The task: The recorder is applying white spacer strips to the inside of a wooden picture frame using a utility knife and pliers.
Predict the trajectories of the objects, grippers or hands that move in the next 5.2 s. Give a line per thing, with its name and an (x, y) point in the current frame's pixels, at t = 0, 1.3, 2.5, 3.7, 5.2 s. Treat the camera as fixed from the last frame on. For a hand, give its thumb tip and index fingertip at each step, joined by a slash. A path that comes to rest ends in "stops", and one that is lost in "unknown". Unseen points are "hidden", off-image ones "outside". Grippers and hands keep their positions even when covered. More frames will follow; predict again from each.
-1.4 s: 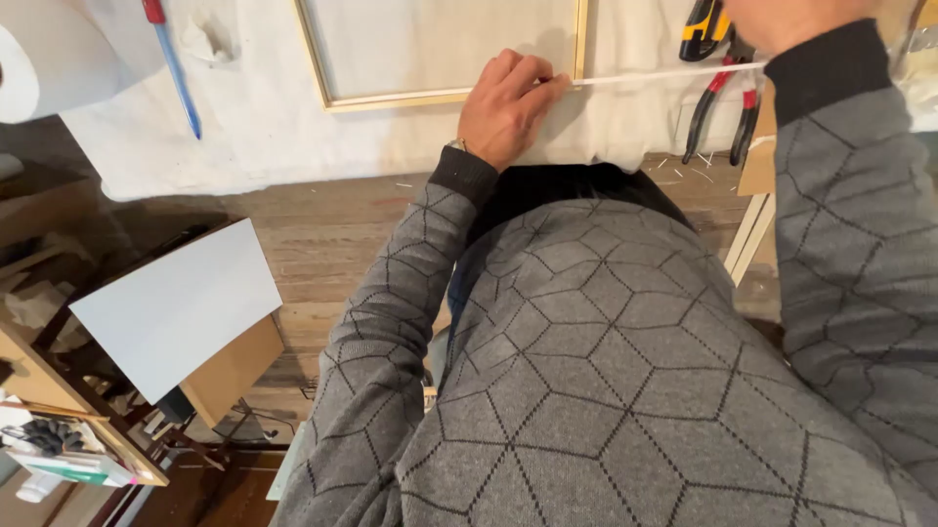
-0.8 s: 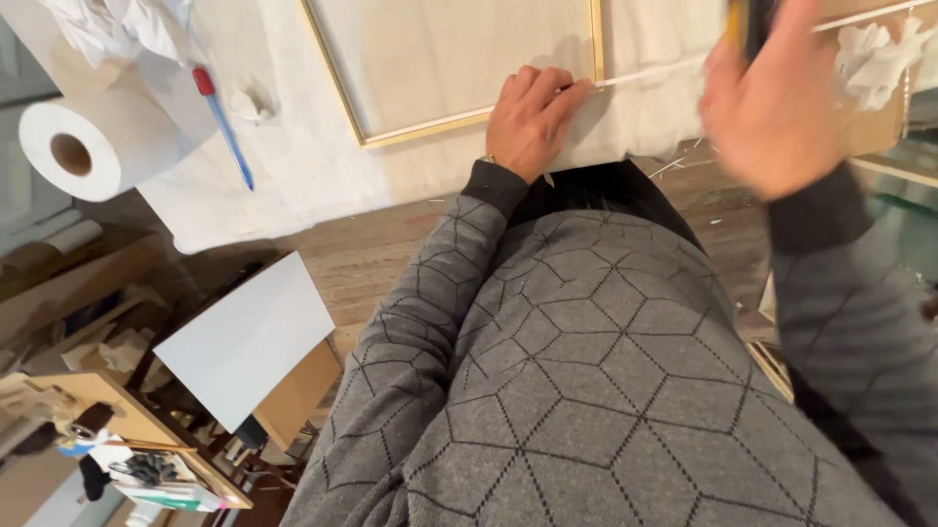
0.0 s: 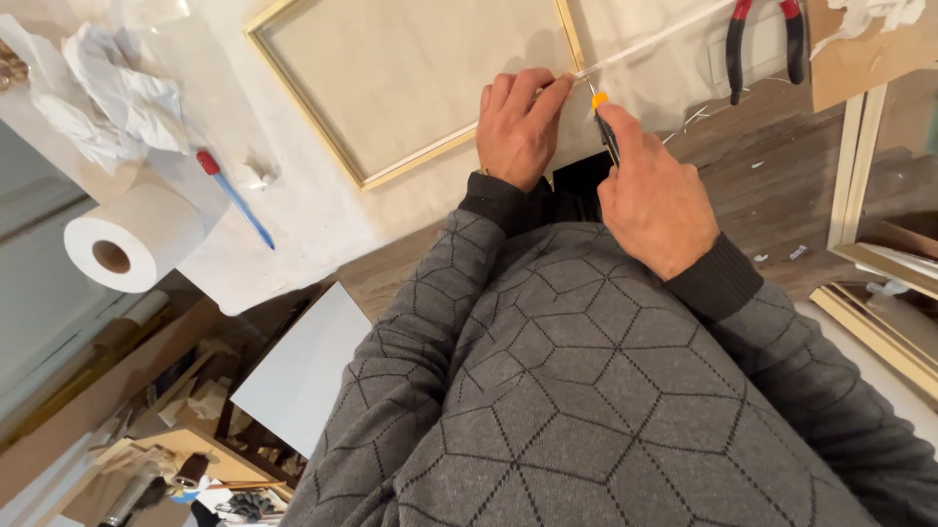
yellow and black utility knife: (605, 129) (603, 126) (727, 77) (795, 153) (814, 143)
shorter white spacer strip: (463, 133) (464, 133) (473, 134) (610, 183) (647, 162)
left hand: (563, 97)/(570, 76) (564, 95)/(570, 74) (590, 120)/(589, 109) (710, 160)/(738, 130) (746, 114)/(772, 84)
right hand: (612, 176)/(610, 106) (607, 177)/(608, 111) (696, 99)/(725, 91) (786, 173)/(787, 156) (807, 167)/(821, 115)

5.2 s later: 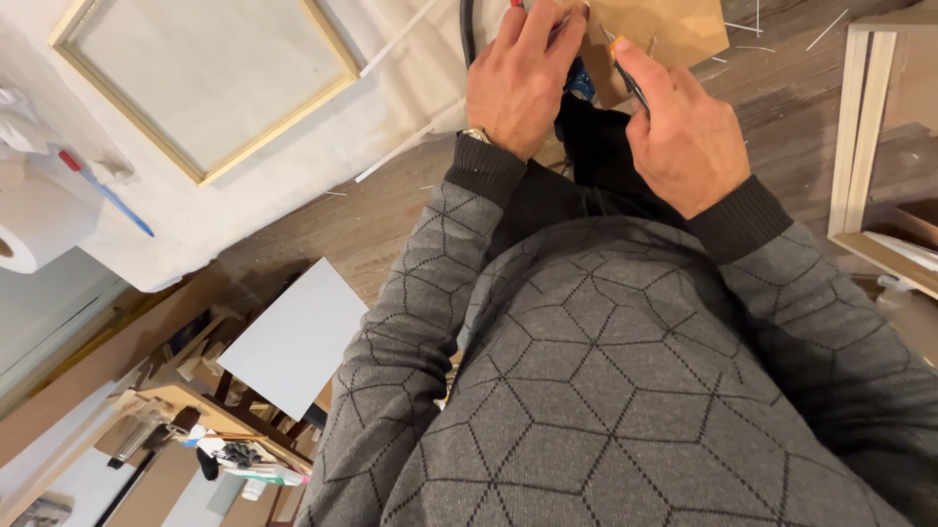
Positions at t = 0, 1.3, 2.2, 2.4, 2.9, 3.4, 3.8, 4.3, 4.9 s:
yellow and black utility knife: (630, 76) (674, 66) outside outside outside outside outside hidden hidden
shorter white spacer strip: (457, 107) (458, 145) (355, 101) (360, 70) (312, 105) (317, 103) (328, 95) (346, 90) (345, 91)
left hand: (560, 46)/(575, 7) (559, 123)/(574, 83) (370, 97)/(342, 75) (262, 146)/(237, 138) (270, 167)/(249, 154) (272, 162)/(260, 161) (276, 157)/(264, 157) (282, 156)/(271, 155) (284, 156)/(274, 154)
right hand: (636, 106)/(624, 41) (630, 112)/(651, 85) (454, 39)/(462, 13) (467, 2)/outside (448, 1)/outside outside outside unknown

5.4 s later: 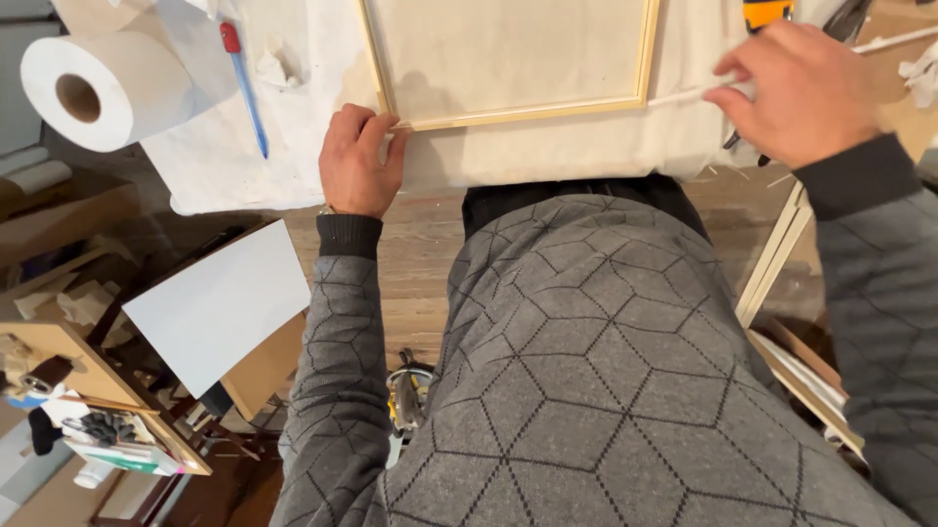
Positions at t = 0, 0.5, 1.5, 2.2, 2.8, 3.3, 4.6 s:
shorter white spacer strip: (520, 108) (502, 118) (510, 105) (511, 92) stops
longer white spacer strip: (740, 85) (770, 92) (724, 109) (684, 62) outside outside hidden
left hand: (404, 131)/(392, 121) (397, 140)/(386, 131) (386, 126)/(378, 125) (489, 152)/(499, 71) (458, 80)/(457, 61) outside outside
right hand: (710, 101)/(731, 81) (732, 105)/(746, 95) (623, 107)/(643, 97) outside/(864, 43) (592, 15)/(586, 10) outside outside

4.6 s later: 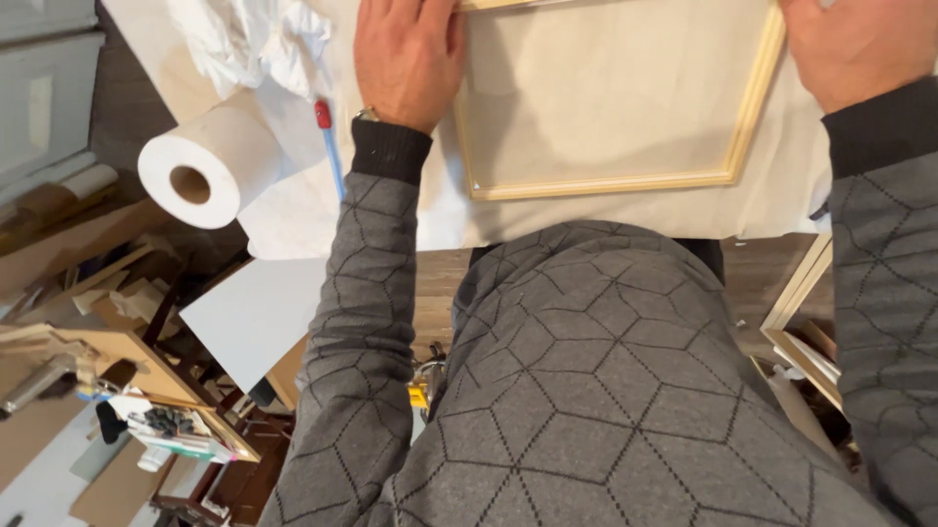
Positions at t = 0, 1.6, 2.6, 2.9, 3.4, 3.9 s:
longer white spacer strip: hidden hidden (640, 21) (656, 32) (714, 75) (647, 110)
red and black pliers: hidden outside hidden hidden (838, 203) (838, 203)
left hand: (457, 11)/(452, 2) (758, 35)/(783, 8) (683, 253)/(682, 239) (664, 235)/(664, 225) (570, 98)/(572, 85) (611, 111)/(618, 92)
right hand: (810, 5)/(814, 13) (855, 59)/(885, 51) (840, 25)/(831, 8) (870, 23)/(853, 13) (856, 91)/(880, 49) (659, 112)/(667, 114)

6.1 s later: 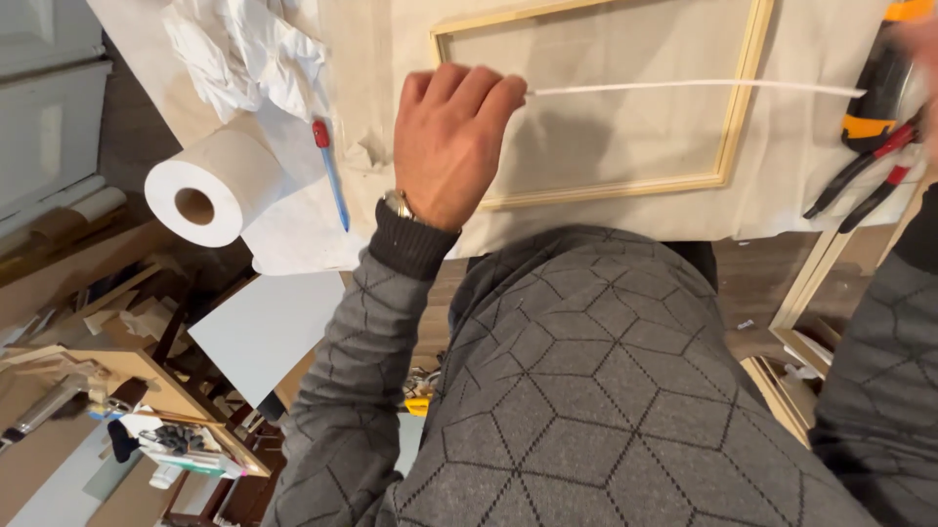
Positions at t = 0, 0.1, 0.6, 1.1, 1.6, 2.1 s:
longer white spacer strip: (682, 83) (676, 69) (622, 44) (619, 23) stops
left hand: (516, 107)/(517, 92) (515, 94)/(519, 77) (414, 48)/(405, 11) (437, 64)/(427, 16) (438, 45)/(438, 37) (435, 44)/(436, 34)
right hand: (892, 72)/(869, 50) (845, 64)/(845, 37) (818, 52)/(809, 40) (792, 55)/(786, 37) (793, 42)/(794, 31) (806, 18)/(820, 31)

